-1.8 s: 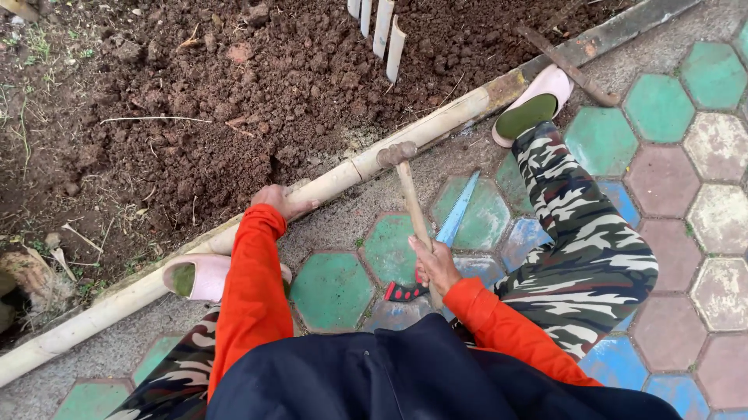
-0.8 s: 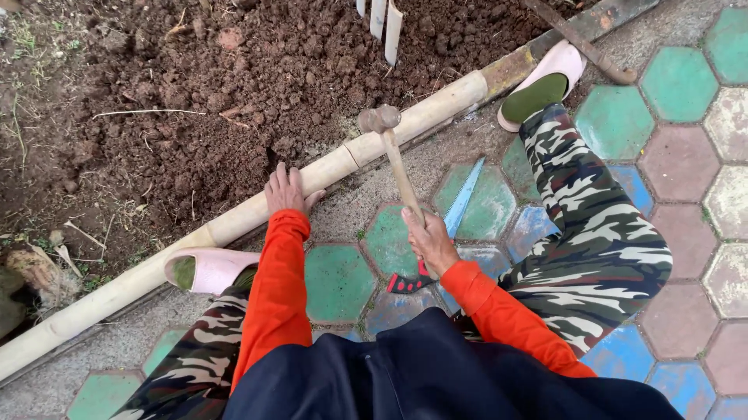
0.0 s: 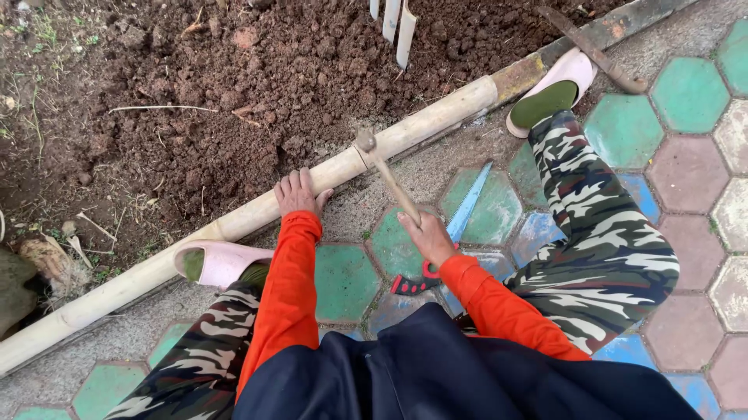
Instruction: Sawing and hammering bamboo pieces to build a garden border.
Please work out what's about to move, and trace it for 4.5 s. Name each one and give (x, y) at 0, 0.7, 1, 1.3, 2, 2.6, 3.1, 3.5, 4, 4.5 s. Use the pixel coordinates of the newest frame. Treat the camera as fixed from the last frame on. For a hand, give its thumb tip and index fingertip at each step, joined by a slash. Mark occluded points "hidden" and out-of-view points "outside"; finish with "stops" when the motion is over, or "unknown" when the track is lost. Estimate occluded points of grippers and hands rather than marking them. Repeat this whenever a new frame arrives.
long split bamboo pole: (251, 216) (252, 216) (255, 221) (276, 220) (287, 226) (280, 225) (285, 232) stops
wooden-handled hammer: (395, 189) (393, 258) stops
left hand: (332, 193)/(303, 169) (327, 181)/(300, 179) (325, 174)/(302, 170) (332, 163)/(309, 150) (337, 164)/(326, 174) (337, 159)/(335, 175) (344, 164)/(334, 171) (341, 170)/(328, 155) (339, 170)/(329, 162) (339, 173)/(329, 164)
right hand: (401, 215)/(409, 226) (423, 277)/(436, 269) (461, 138)/(456, 135) (488, 90)/(502, 88) (495, 88)/(511, 94) (493, 84)/(495, 94) (500, 103)/(504, 105) (495, 118)/(499, 121) (505, 105)/(516, 120) (504, 112)/(514, 122)

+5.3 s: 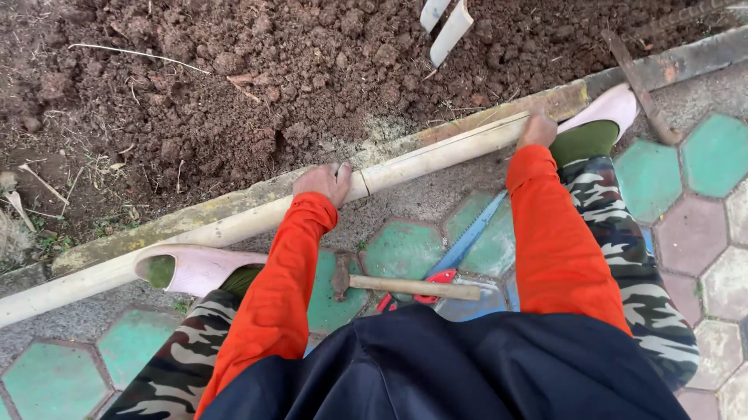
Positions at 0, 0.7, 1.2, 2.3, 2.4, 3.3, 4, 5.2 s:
long split bamboo pole: (263, 218) (268, 204) (261, 192) (270, 181) (270, 181) (270, 181) (270, 181) (256, 199)
wooden-handled hammer: (400, 286) (400, 286) (398, 294) (550, 123) (539, 116) (542, 133) stops
hand saw with red and black handle: (455, 254) (455, 254) (455, 254) (450, 247) (448, 243) (450, 248) (386, 224) (365, 245)
left hand: (346, 165)/(338, 177) (352, 187)/(341, 180) (334, 185)/(329, 187) (436, 281)/(418, 244) (427, 282)/(416, 246) (439, 272)/(423, 256) (358, 221)/(337, 201) (332, 200)/(309, 162)
right hand: (540, 99)/(531, 120) (510, 165)/(517, 160) (440, 267)/(462, 255) (512, 156)/(519, 153) (508, 150)/(523, 144) (446, 264)/(424, 257) (400, 253)/(409, 247) (394, 274)/(401, 265)

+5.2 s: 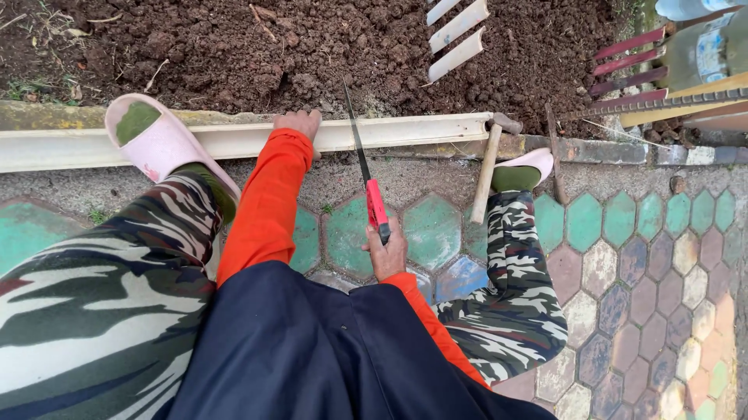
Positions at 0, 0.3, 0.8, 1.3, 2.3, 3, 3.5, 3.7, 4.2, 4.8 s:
long split bamboo pole: (240, 140) (238, 141) (239, 139) (241, 137) (237, 136) (241, 134) (225, 133) (231, 132) (241, 127) (237, 138)
hand saw with red and black handle: (368, 178) (373, 177) (370, 188) (376, 188) (377, 200) (401, 196) (400, 197) (402, 195) (405, 195) (409, 201)
left hand: (319, 162)/(311, 121) (320, 163)/(311, 121) (320, 160)/(309, 119) (321, 156)/(307, 115) (322, 154)/(309, 115) (299, 140)/(305, 117) (304, 124)/(308, 117) (305, 132)/(311, 117) (332, 142)/(328, 118) (334, 145)/(322, 124)
right hand: (370, 228)/(375, 224) (372, 224)/(379, 222) (366, 240)/(374, 240) (375, 241)/(384, 239) (381, 248)/(386, 247) (406, 250)/(410, 254) (405, 253)/(411, 251) (407, 251)/(418, 249) (409, 252)/(418, 250) (414, 258)/(422, 256)

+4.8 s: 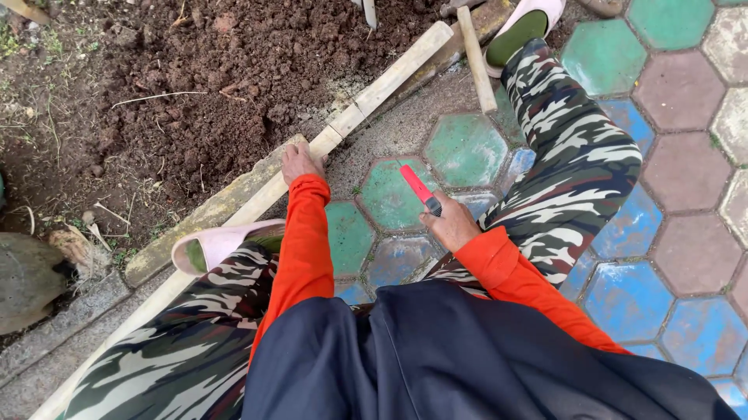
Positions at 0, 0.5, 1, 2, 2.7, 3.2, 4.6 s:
long split bamboo pole: (263, 199) (269, 200) (271, 208) (270, 212) (275, 209) (273, 205) (280, 215)
hand saw with red and black handle: (402, 167) (423, 160) (371, 163) (394, 190) (400, 191) (351, 139) (362, 154)
left hand: (326, 159)/(306, 150) (328, 174)/(304, 151) (326, 177)/(304, 156) (305, 157)/(275, 149) (310, 159)/(286, 146) (310, 159)/(286, 145) (313, 159)/(294, 147)
right hand: (423, 217)/(432, 209) (440, 206)/(446, 204) (398, 205)/(411, 182) (411, 223)/(419, 219) (416, 223)/(422, 220) (382, 183)/(395, 186) (384, 189)/(389, 187)

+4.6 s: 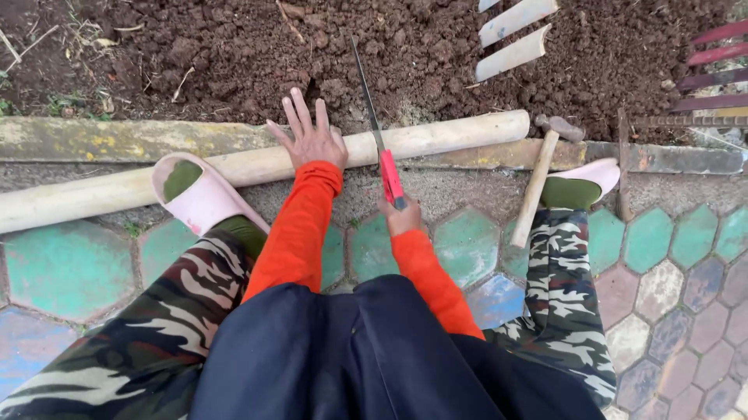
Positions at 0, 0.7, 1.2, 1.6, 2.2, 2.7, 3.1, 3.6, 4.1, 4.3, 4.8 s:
hand saw with red and black handle: (381, 148) (383, 153) (389, 191) (388, 176) (387, 164) (387, 175) (384, 169) (390, 197) (387, 192) (377, 143) (376, 128)
right hand: (381, 202)/(385, 200) (383, 207)/(390, 211) (388, 236)/(396, 231) (389, 221)/(397, 214) (394, 230)/(399, 231) (383, 226)/(389, 223) (386, 224)/(391, 226) (394, 241)/(402, 239) (386, 241)/(394, 235) (381, 210)/(388, 206) (378, 186)/(383, 184)

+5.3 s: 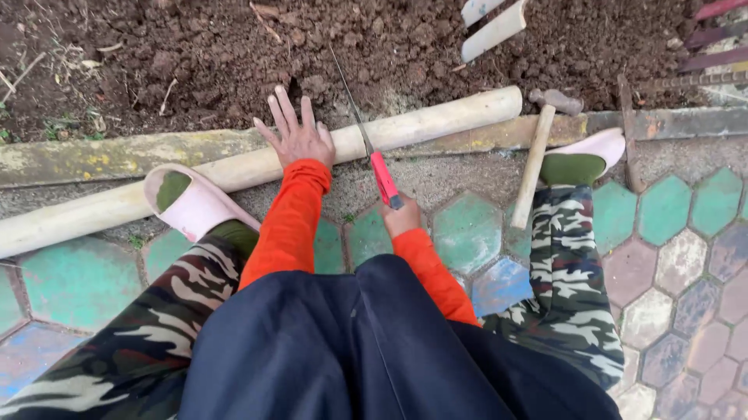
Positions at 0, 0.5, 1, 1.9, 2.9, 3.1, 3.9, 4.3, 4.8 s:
long split bamboo pole: (248, 170) (249, 175) (243, 175) (242, 171) (248, 178) (245, 173) (246, 176) (249, 191) (241, 168)
hand saw with red and black handle: (370, 152) (380, 178) (379, 186) (378, 178) (387, 202) (385, 196) (388, 212) (378, 179) (381, 191)
right hand: (385, 209)/(389, 210) (388, 228)/(392, 225) (386, 235)/(391, 229) (385, 228)/(389, 224) (393, 247)/(397, 231) (391, 244)/(396, 234) (394, 249)/(398, 238) (387, 221)/(386, 213) (389, 234)/(394, 229)

